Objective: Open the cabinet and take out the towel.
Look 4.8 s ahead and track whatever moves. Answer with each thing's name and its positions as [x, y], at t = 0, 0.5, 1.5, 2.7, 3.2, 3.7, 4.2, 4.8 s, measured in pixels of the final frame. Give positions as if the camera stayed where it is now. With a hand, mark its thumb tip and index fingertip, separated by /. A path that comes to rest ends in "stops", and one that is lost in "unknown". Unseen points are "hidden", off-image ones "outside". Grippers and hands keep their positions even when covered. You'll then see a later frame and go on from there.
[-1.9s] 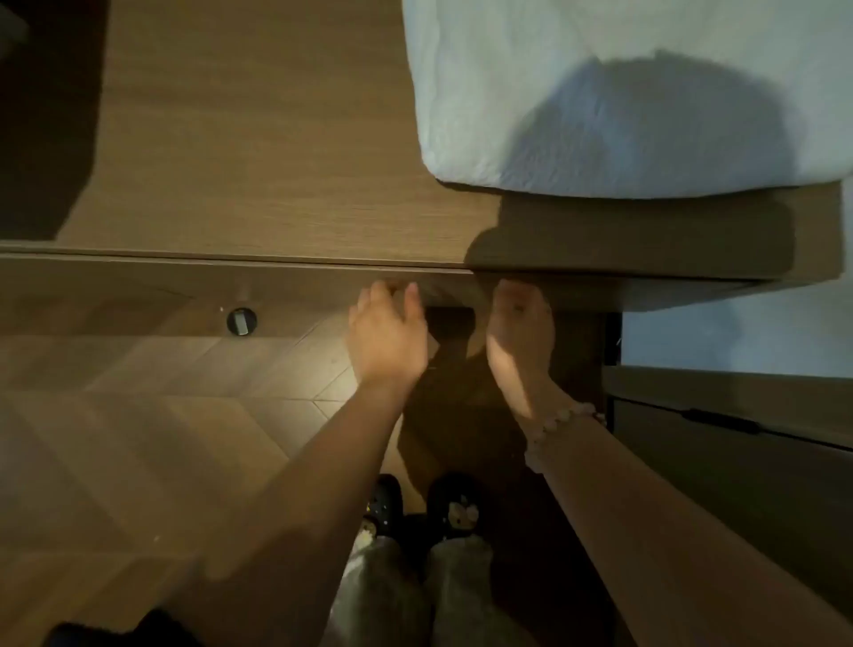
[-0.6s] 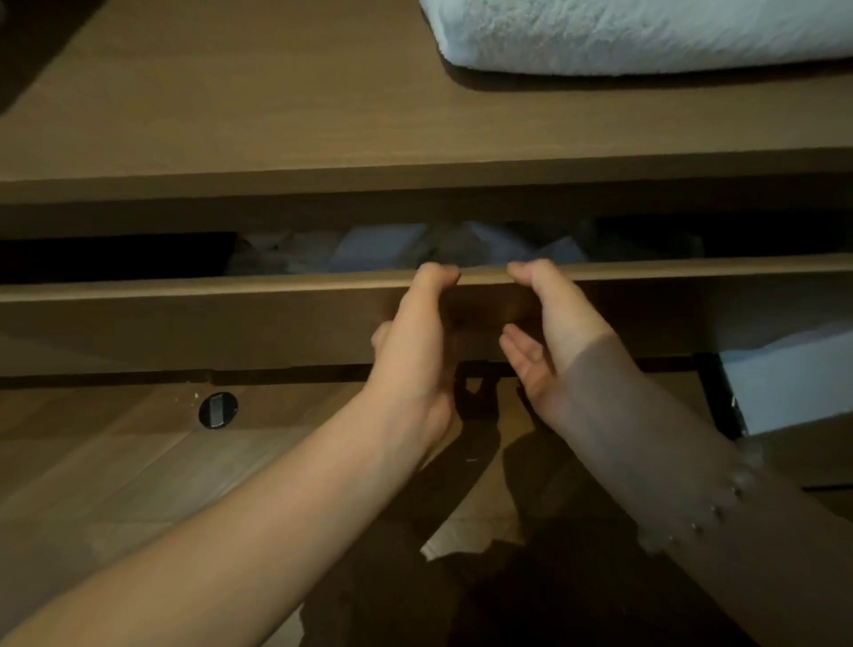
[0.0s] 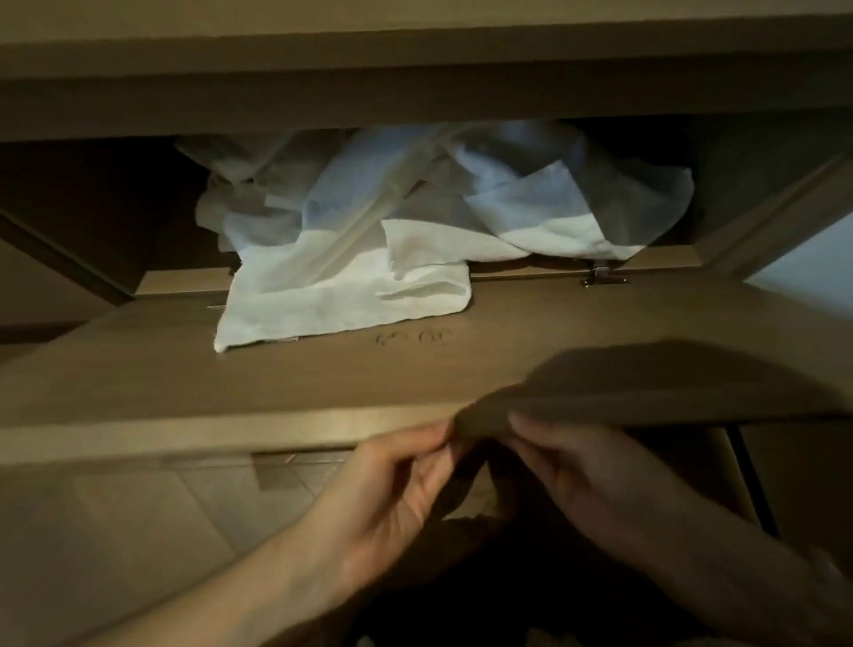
wooden fold-down cabinet door: [426, 367] [434, 392] [440, 359] stops
white towel with label: [386, 233] [386, 233] [376, 254] [396, 247] [421, 253] [426, 295] [399, 340] [412, 352]
crumpled white towel: [560, 207] [560, 207] [560, 207] [560, 207] [582, 210] [580, 229] [571, 337] [593, 366]
left hand: [457, 444]/[481, 431] [438, 478]/[445, 483] [400, 340]/[411, 353] [452, 253]/[447, 244] [453, 282]/[442, 305] [429, 262]/[429, 252] [346, 286]/[307, 291] [351, 282]/[372, 300]
right hand: [521, 426]/[500, 402] [478, 473]/[472, 464] [409, 318]/[431, 254] [463, 324]/[459, 314] [531, 250]/[617, 216] [514, 280]/[535, 255] [462, 350]/[459, 310] [472, 297]/[512, 265]

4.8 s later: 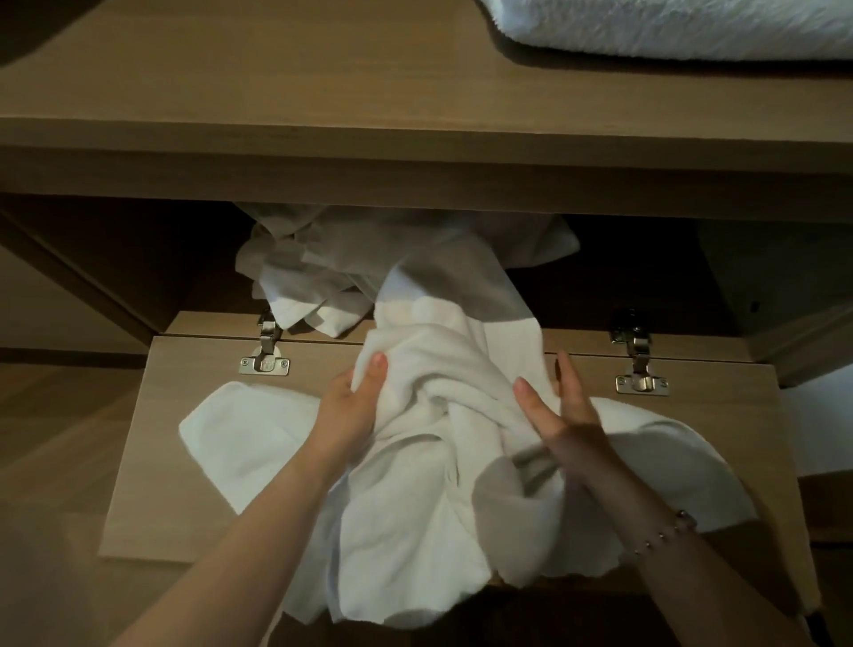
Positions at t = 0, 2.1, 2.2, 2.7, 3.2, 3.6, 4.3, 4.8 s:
white towel with label: [440, 447] hidden hidden hidden outside outside hidden hidden

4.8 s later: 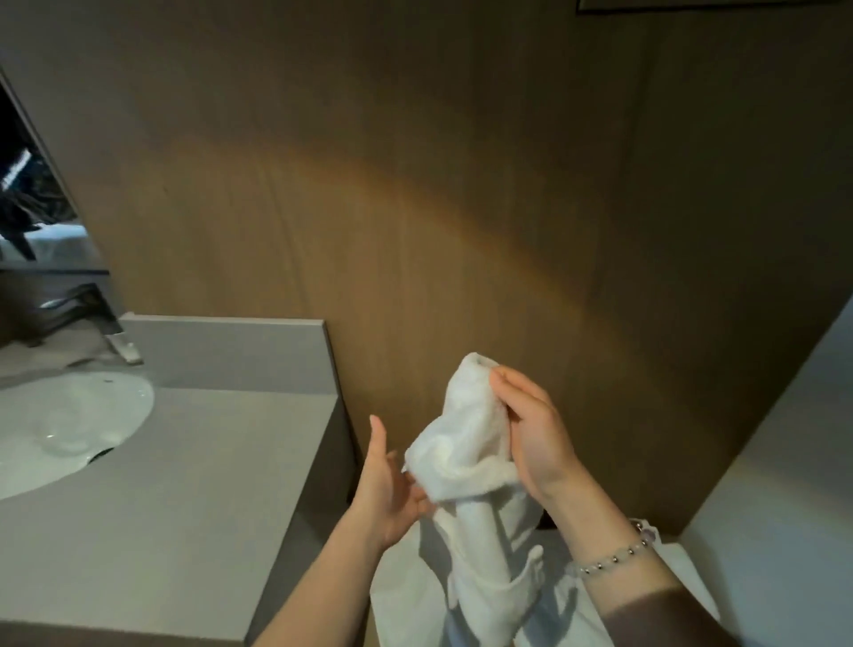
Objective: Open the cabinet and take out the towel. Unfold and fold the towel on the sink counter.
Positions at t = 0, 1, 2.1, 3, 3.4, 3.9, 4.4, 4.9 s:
white towel with label: [473, 500] [364, 547] [103, 383] [130, 420] [130, 420] [136, 416] stops
left hand: [382, 406]/[413, 440] [372, 468]/[379, 438] [141, 364]/[141, 343] [40, 346]/[74, 360] [153, 344]/[153, 347] [120, 359]/[120, 376] [105, 349]/[103, 356] [146, 379]/[149, 393]
right hand: [486, 372]/[463, 368] [373, 411]/[365, 405] [149, 290]/[128, 282] [234, 359]/[221, 351] [159, 361]/[134, 354] [160, 362]/[144, 361] [195, 375]/[179, 374] [176, 364]/[157, 361]

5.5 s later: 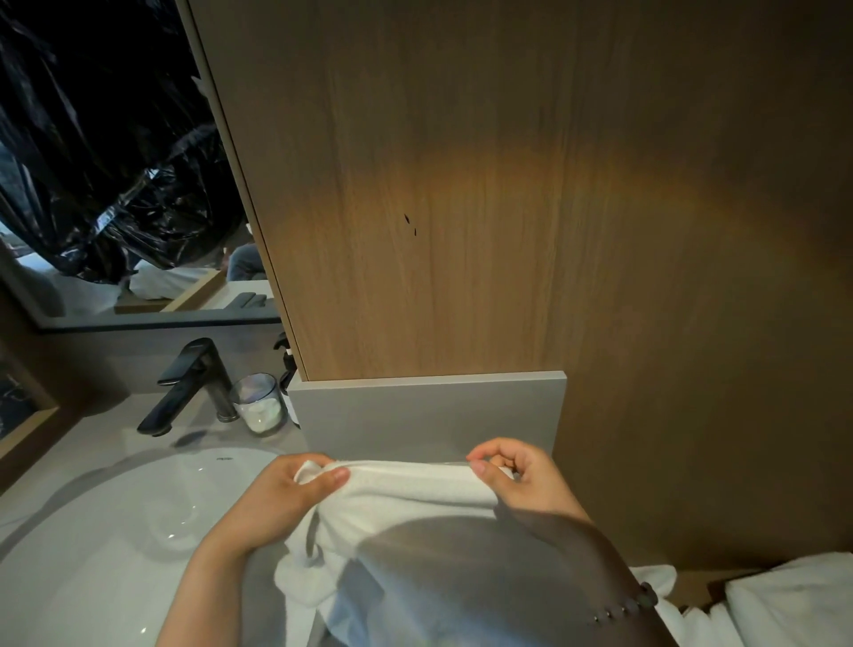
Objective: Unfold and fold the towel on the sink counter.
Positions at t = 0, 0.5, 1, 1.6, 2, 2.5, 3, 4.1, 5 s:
white towel with label: [433, 554] [428, 570] [436, 578] [446, 570] [435, 565] [445, 579] [449, 583] [455, 586] [464, 576]
left hand: [348, 469]/[344, 490] [412, 486]/[402, 439] [437, 501]/[409, 518] [377, 492]/[360, 507] [331, 413]/[323, 433] [415, 435]/[412, 447] [439, 478]/[443, 449] [447, 477]/[463, 435] [498, 473]/[469, 465]
right hand: [468, 461]/[465, 464] [433, 473]/[430, 489] [441, 482]/[439, 495] [491, 465]/[489, 469] [486, 454]/[488, 462] [448, 490]/[424, 470] [449, 465]/[443, 451] [470, 460]/[461, 442] [491, 462]/[480, 453]

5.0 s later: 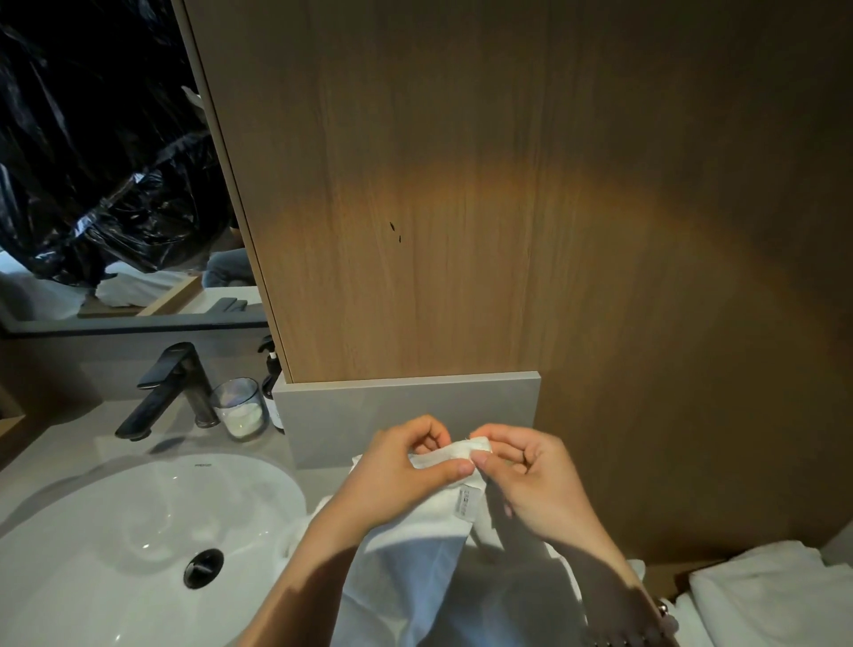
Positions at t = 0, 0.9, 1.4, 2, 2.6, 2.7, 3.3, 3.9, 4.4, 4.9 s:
white towel with label: [446, 560] [468, 497] [454, 450] [456, 422] [478, 434] [479, 431] [474, 436] [444, 381] [457, 412] [460, 410]
left hand: [478, 463]/[451, 457] [493, 363]/[473, 384] [494, 306]/[466, 325] [459, 343]/[432, 361] [394, 389]/[346, 407] [374, 396]/[337, 420] [319, 394]/[291, 413] [267, 262]/[258, 290] [304, 242]/[294, 280] [293, 284]/[291, 321]
right hand: [471, 454]/[461, 444] [514, 335]/[501, 329] [517, 261]/[507, 258] [552, 236]/[540, 231] [620, 246]/[610, 239] [624, 250]/[614, 243] [634, 277]/[624, 268] [643, 267]/[638, 255] [629, 248]/[618, 245] [689, 281]/[680, 272]

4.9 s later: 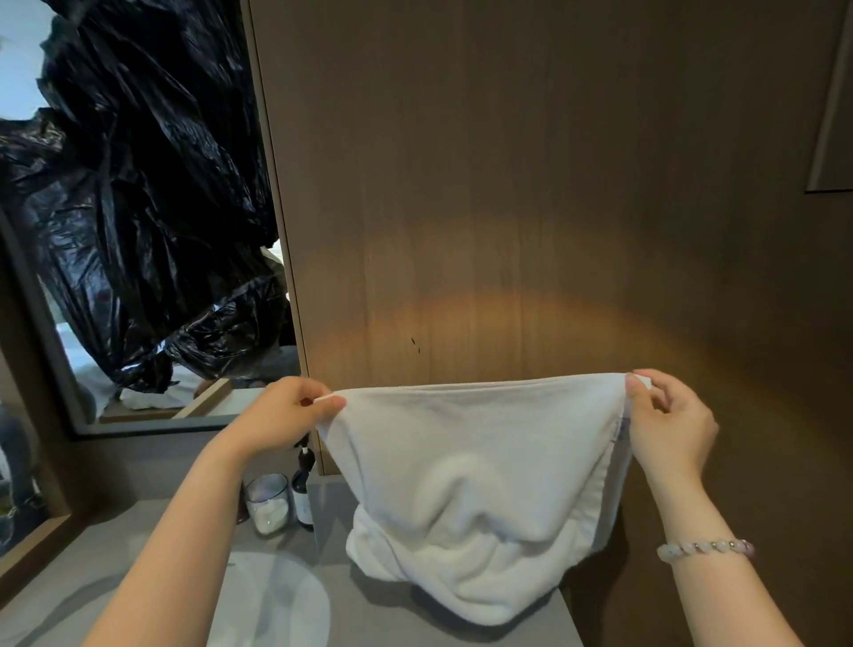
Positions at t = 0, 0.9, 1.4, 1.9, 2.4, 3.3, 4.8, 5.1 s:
white towel with label: [473, 487] outside outside [438, 642] [439, 642] outside outside outside
left hand: [345, 389]/[342, 416] [337, 545]/[332, 579] [320, 572]/[324, 583] [326, 567]/[324, 562] [331, 569]/[307, 570] outside outside outside
right hand: [638, 378]/[633, 372] [667, 492]/[665, 490] [580, 536]/[576, 557] [543, 544]/[546, 548] [535, 540]/[558, 534] [338, 646]/[341, 614] outside outside

